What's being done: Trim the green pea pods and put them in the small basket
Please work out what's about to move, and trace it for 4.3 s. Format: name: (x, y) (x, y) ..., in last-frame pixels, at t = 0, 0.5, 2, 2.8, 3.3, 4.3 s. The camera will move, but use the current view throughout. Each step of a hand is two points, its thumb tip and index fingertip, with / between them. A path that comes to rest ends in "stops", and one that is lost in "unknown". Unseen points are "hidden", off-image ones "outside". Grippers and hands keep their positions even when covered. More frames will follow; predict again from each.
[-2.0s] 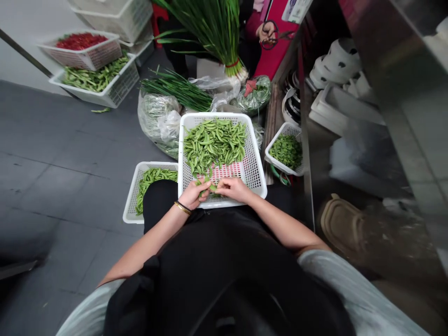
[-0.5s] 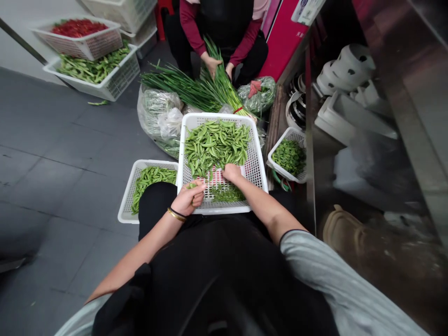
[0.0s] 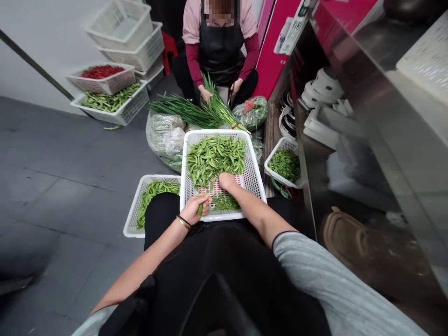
handful of green pea pods: (200, 207) (198, 198) (196, 207) (190, 202) (198, 195) (198, 202)
green pea pod: hidden hidden hidden hidden (213, 193) (209, 204)
left hand: (210, 194)/(209, 200) (211, 195)/(207, 200) (206, 202)/(206, 208) (201, 193)/(201, 197) (211, 192)/(207, 196) (210, 205)/(214, 201)
right hand: (219, 181)/(222, 179) (212, 204)/(215, 203) (211, 206)/(214, 213) (221, 183)/(219, 182) (214, 198)/(212, 195) (228, 187)/(230, 192)

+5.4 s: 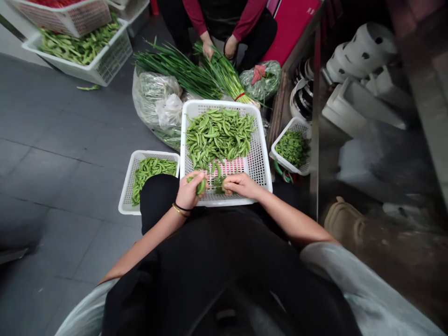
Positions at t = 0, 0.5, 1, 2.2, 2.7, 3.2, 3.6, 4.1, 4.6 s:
handful of green pea pods: (199, 185) (192, 190) (193, 193) (201, 191) (191, 186) (207, 200) (179, 182) (183, 188) (200, 193)
green pea pod: hidden hidden (217, 165) (213, 195) (207, 183) (215, 187) (194, 178) hidden hidden
left hand: (203, 174)/(205, 180) (202, 182)/(204, 178) (209, 184)/(206, 185) (216, 187)/(217, 184) (207, 179)/(201, 179) (211, 195)/(211, 189) (190, 171)/(186, 173) (198, 179)/(192, 180) (216, 186)/(211, 184)
right hand: (224, 187)/(226, 193) (227, 167)/(231, 167) (220, 170)/(224, 170) (224, 181)/(222, 182) (234, 170)/(233, 174) (223, 190)/(224, 191) (230, 179)/(232, 182) (216, 172)/(220, 171) (216, 190)/(217, 187)

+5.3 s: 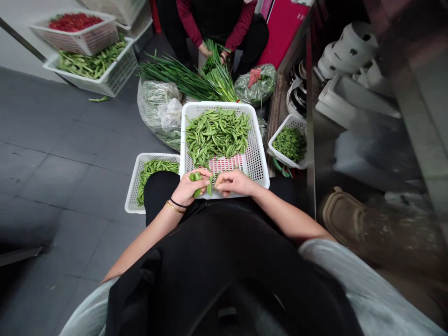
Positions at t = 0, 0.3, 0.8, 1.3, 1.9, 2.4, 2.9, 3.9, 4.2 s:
handful of green pea pods: (197, 184) (197, 186) (196, 180) (188, 175) (196, 177) (202, 185) (193, 179) hidden hidden
left hand: (212, 183)/(210, 175) (209, 183)/(210, 178) (208, 174)/(204, 174) (198, 168)/(195, 166) (212, 176)/(206, 173) (214, 179)/(210, 177) (203, 170)/(197, 170) unknown
right hand: (218, 185)/(220, 186) (223, 170)/(223, 164) (213, 173)/(211, 181) (205, 153)/(211, 160) (213, 184)/(218, 184) (209, 170)/(212, 171) (214, 179)/(215, 178) (214, 152)/(218, 155) (225, 159)/(227, 164)

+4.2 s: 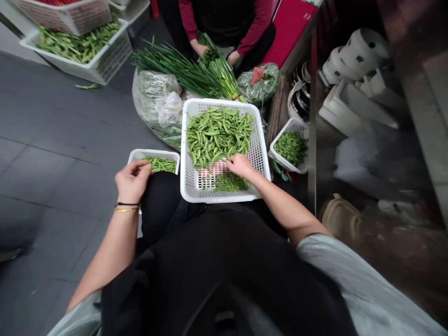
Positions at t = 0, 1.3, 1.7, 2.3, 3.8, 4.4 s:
small bunch of green pea pods: hidden hidden (216, 182) (198, 172) (212, 170) (203, 174)
left hand: (161, 167)/(162, 166) (224, 207)/(222, 205) (218, 178)/(218, 179) (210, 176)/(203, 174) (211, 166)/(212, 160) (206, 167)/(208, 162)
right hand: (227, 162)/(229, 167) (222, 206)/(224, 207) (226, 181)/(226, 188) (220, 176)/(217, 177) (228, 168)/(222, 162) (231, 173)/(231, 175)

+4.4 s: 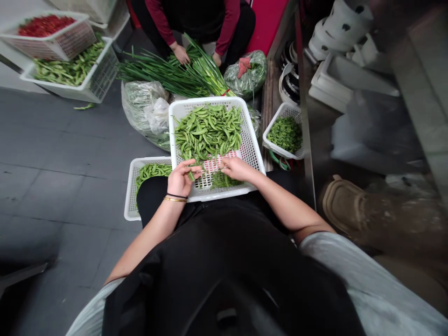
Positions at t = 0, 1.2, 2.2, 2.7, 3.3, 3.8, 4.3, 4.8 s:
small bunch of green pea pods: (191, 174) (204, 191) (190, 177) (183, 173) (195, 175) (195, 178) (197, 180) (185, 174)
left hand: (193, 167)/(195, 161) (210, 184)/(213, 184) (192, 170)/(195, 174) (175, 167)/(187, 164) (207, 174)/(206, 174) (202, 171)/(203, 178) (204, 174)/(206, 181) (196, 169)/(196, 170)
right hand: (220, 169)/(221, 171) (224, 169)/(224, 159) (196, 182)/(194, 175) (212, 160)/(224, 165) (206, 181)/(210, 180) (209, 175)/(213, 179) (204, 171)/(208, 175) (221, 168)/(220, 161)

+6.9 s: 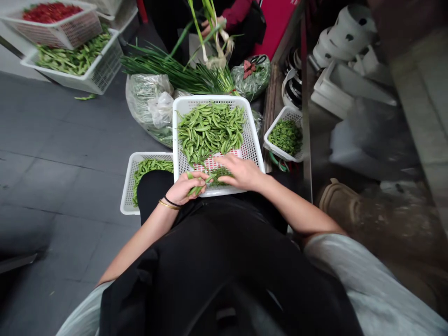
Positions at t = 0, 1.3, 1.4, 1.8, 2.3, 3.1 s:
small bunch of green pea pods: (195, 186) (180, 170) (181, 170) (191, 167) (201, 183) (200, 188)
left hand: (207, 182)/(210, 180) (181, 160)/(185, 162) (186, 164)/(188, 161) (204, 163)/(203, 167) (211, 178)/(211, 180) (211, 180)/(212, 184)
right hand: (221, 175)/(221, 164) (206, 163)/(211, 162) (198, 157)/(204, 158) (209, 177)/(216, 180) (213, 173)/(218, 179) (212, 181)/(216, 181)

